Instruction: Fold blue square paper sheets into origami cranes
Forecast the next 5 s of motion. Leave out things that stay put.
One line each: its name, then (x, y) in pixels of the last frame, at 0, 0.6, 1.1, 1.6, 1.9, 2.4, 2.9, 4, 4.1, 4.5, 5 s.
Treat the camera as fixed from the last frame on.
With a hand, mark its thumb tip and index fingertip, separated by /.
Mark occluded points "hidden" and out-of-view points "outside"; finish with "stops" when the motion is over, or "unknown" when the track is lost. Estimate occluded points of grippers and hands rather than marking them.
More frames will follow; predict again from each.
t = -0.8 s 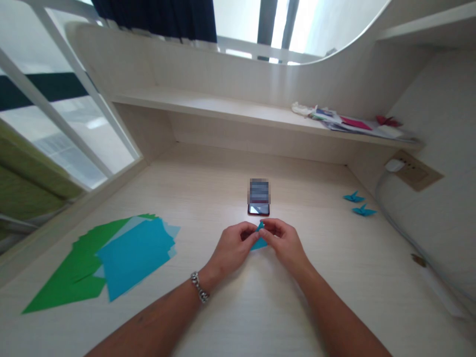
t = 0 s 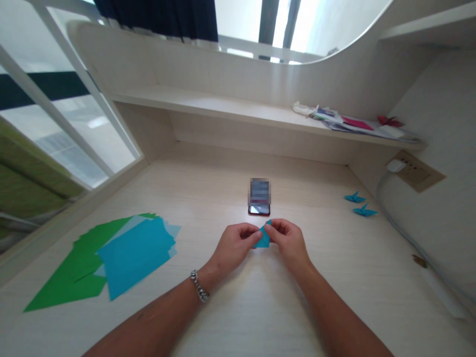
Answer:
partly folded blue origami paper: (263, 237) (264, 241) (264, 241) (264, 241) (262, 236) (258, 228) (260, 228) (263, 244) (262, 245) (262, 242) (262, 239)
left hand: (264, 233)/(265, 237) (264, 236)/(265, 239) (264, 238)/(265, 241) (265, 236)/(264, 241) (262, 231)/(261, 236) (258, 226)/(258, 229) (259, 227)/(259, 230) (261, 234)/(263, 239) (261, 235)/(262, 240) (262, 234)/(263, 238) (262, 235)/(267, 238)
right hand: (266, 227)/(266, 226) (269, 227)/(269, 227) (270, 225)/(271, 229) (267, 228)/(268, 232) (264, 228)/(263, 231) (262, 229)/(264, 236) (269, 223)/(267, 229) (265, 231)/(264, 236) (264, 234)/(264, 237) (265, 235)/(263, 235) (265, 233)/(262, 233)

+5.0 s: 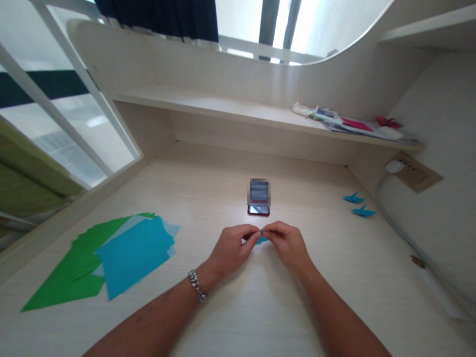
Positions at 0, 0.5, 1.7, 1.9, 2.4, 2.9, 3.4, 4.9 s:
partly folded blue origami paper: (262, 239) (261, 243) (264, 234) (263, 234) (264, 235) (255, 231) (263, 229) (260, 229)
left hand: (262, 234)/(267, 238) (260, 235)/(263, 240) (258, 226)/(258, 216) (261, 231)/(259, 217) (262, 234)/(261, 219) (258, 232)/(259, 221) (262, 236)/(265, 220) (255, 224)/(253, 219)
right hand: (265, 233)/(262, 233) (264, 233)/(262, 236) (266, 227)/(266, 225) (267, 226)/(266, 225) (267, 227)/(265, 227) (256, 239)/(256, 227) (266, 232)/(259, 225) (260, 235)/(262, 222)

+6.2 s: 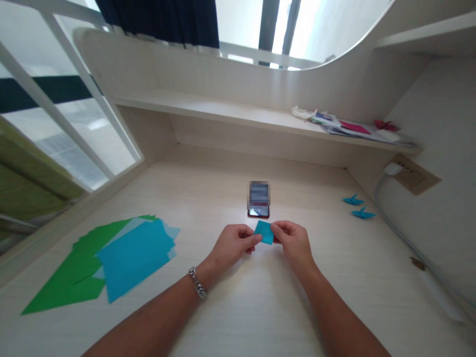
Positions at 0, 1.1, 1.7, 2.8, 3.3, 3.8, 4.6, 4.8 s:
partly folded blue origami paper: (264, 232) (264, 235) (260, 227) (262, 227) (257, 241) (257, 239) (259, 235) (259, 234)
left hand: (263, 237)/(257, 245) (264, 235)/(261, 245) (262, 234)/(260, 243) (261, 230)/(258, 240) (261, 234)/(258, 239) (257, 227)/(257, 238) (258, 230)/(258, 234) (257, 227)/(256, 233)
right hand: (271, 226)/(269, 228) (269, 228)/(268, 231) (262, 234)/(264, 230) (265, 233)/(269, 224) (261, 240)/(264, 229) (263, 230)/(266, 237) (261, 235)/(265, 241) (264, 229)/(264, 238)

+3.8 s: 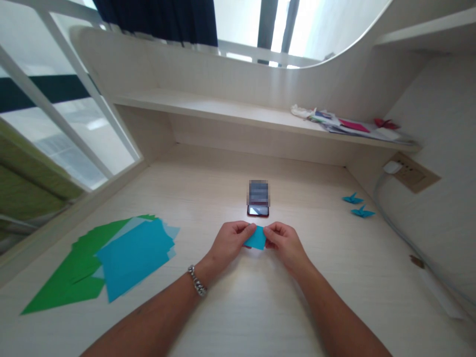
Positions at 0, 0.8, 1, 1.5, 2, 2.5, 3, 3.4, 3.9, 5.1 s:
left hand: (256, 226)/(257, 237) (258, 229)/(257, 233) (256, 226)/(256, 232) (258, 232)/(257, 233) (258, 234)/(259, 233) (259, 235)/(259, 233) (259, 238)/(259, 237) (257, 239)/(258, 234) (253, 240)/(256, 235) (252, 231)/(257, 229)
right hand: (263, 229)/(265, 236) (261, 234)/(265, 240) (264, 228)/(264, 236) (263, 232)/(262, 232) (263, 232)/(263, 231) (263, 233)/(263, 233) (263, 235)/(263, 237) (262, 240)/(261, 239) (262, 246)/(261, 237) (261, 239)/(259, 238)

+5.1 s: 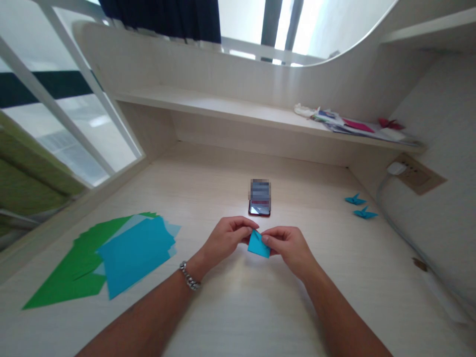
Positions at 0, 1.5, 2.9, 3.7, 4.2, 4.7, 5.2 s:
left hand: (254, 231)/(259, 229) (253, 228)/(258, 223) (259, 233)/(257, 228) (257, 228)/(259, 225) (259, 235)/(256, 222) (259, 235)/(256, 224) (257, 232)/(249, 221)
right hand: (263, 239)/(260, 237) (261, 239)/(258, 237) (259, 240)/(257, 238) (258, 243)/(259, 240) (256, 243)/(257, 241) (257, 240)/(257, 244) (259, 238)/(258, 247)

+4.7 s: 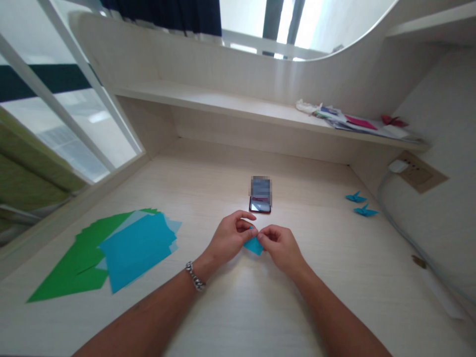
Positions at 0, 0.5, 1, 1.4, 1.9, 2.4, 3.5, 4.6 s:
partly folded blue origami paper: (254, 243) (253, 241) (251, 235) (254, 239) (258, 235) (266, 241) (259, 234) (259, 237)
left hand: (259, 232)/(256, 221) (257, 229)/(250, 217) (255, 224)/(246, 214) (255, 224)/(247, 215) (257, 226)/(255, 218) (247, 232)/(251, 225) (263, 237)/(262, 238) (262, 235)/(261, 234)
right hand: (258, 236)/(257, 241) (260, 235)/(259, 243) (262, 235)/(260, 241) (264, 240)/(263, 242) (265, 230)/(264, 235) (273, 233)/(275, 239) (266, 234)/(268, 232) (268, 236)/(268, 231)

